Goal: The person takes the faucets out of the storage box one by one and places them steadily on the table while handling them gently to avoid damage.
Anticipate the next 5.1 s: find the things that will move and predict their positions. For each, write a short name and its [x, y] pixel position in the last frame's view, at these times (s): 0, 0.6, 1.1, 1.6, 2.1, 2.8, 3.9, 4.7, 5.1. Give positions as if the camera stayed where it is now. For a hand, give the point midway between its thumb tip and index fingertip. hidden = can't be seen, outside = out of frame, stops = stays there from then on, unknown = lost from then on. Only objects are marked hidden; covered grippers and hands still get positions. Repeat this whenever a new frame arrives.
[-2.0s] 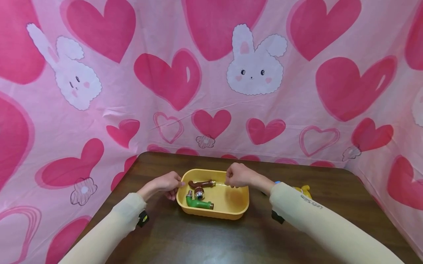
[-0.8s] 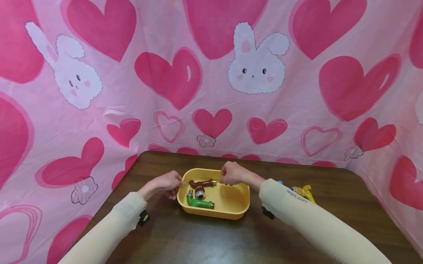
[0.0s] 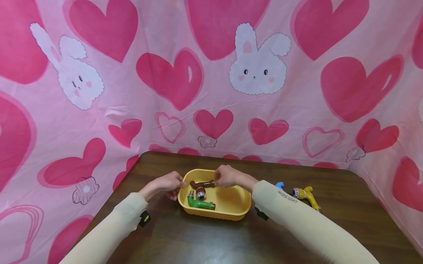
brown faucet: [202, 186] [202, 186] [202, 186] [203, 187] [205, 187] [208, 189] stops
right hand: [215, 186] [212, 185] [212, 187] [214, 189] [214, 193] [219, 199] [216, 194] stops

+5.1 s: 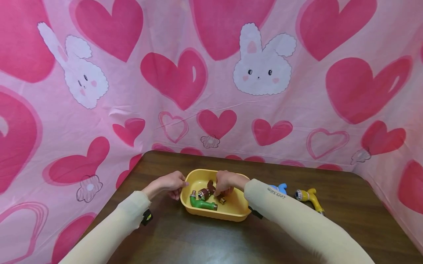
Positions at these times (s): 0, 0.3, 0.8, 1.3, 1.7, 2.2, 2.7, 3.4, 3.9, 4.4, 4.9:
brown faucet: [212, 191] [212, 191] [212, 191] [212, 191] [212, 191] [213, 191] [214, 191] [215, 189] [215, 190] [218, 189] [220, 188]
right hand: [217, 197] [217, 197] [216, 197] [216, 197] [218, 197] [219, 197] [220, 197] [221, 196] [222, 198] [224, 197] [226, 197]

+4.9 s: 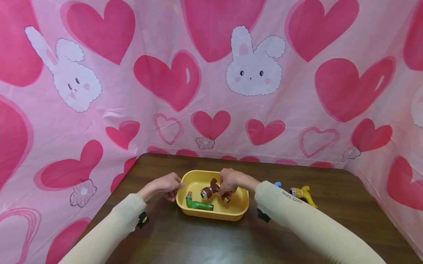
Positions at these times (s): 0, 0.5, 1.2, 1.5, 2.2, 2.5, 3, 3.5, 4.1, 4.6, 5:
brown faucet: [215, 188] [217, 188] [219, 187] [219, 188] [222, 188] [223, 188] [225, 187] [227, 187] [229, 188] [231, 187] [233, 188]
right hand: [221, 196] [221, 196] [224, 195] [226, 196] [228, 196] [229, 197] [231, 196] [233, 196] [235, 197] [238, 196] [240, 197]

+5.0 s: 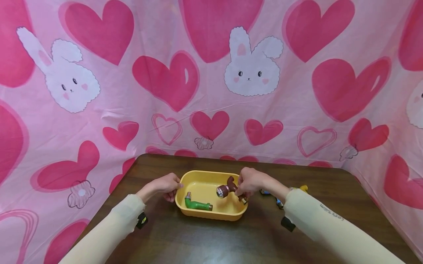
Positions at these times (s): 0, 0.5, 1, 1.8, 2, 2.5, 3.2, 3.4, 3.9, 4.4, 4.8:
brown faucet: [232, 188] [234, 189] [236, 188] [239, 189] [240, 189] [243, 189] [248, 190] [249, 190] [252, 191] [257, 190] [259, 192]
right hand: [238, 196] [240, 197] [243, 198] [247, 199] [248, 199] [250, 200] [256, 202] [257, 202] [261, 202] [266, 204] [268, 204]

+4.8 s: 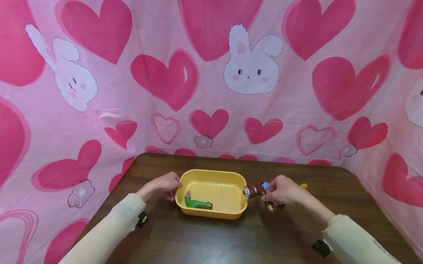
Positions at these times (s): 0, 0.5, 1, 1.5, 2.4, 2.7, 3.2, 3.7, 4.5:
brown faucet: [259, 191] [263, 191] [265, 195] [269, 200] [276, 209] [278, 211] [279, 216] [281, 219] [283, 221]
right hand: [268, 203] [271, 205] [274, 208] [279, 214] [285, 222] [287, 224] [287, 230] [289, 234] [291, 236]

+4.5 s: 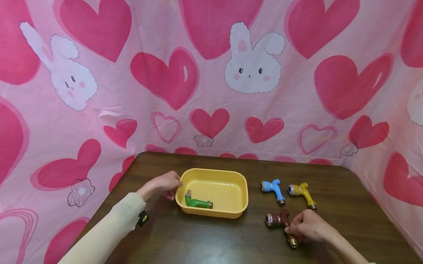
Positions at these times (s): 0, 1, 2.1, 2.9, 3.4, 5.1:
right hand: [292, 235] [292, 237] [292, 237] [292, 237] [293, 236] [295, 221]

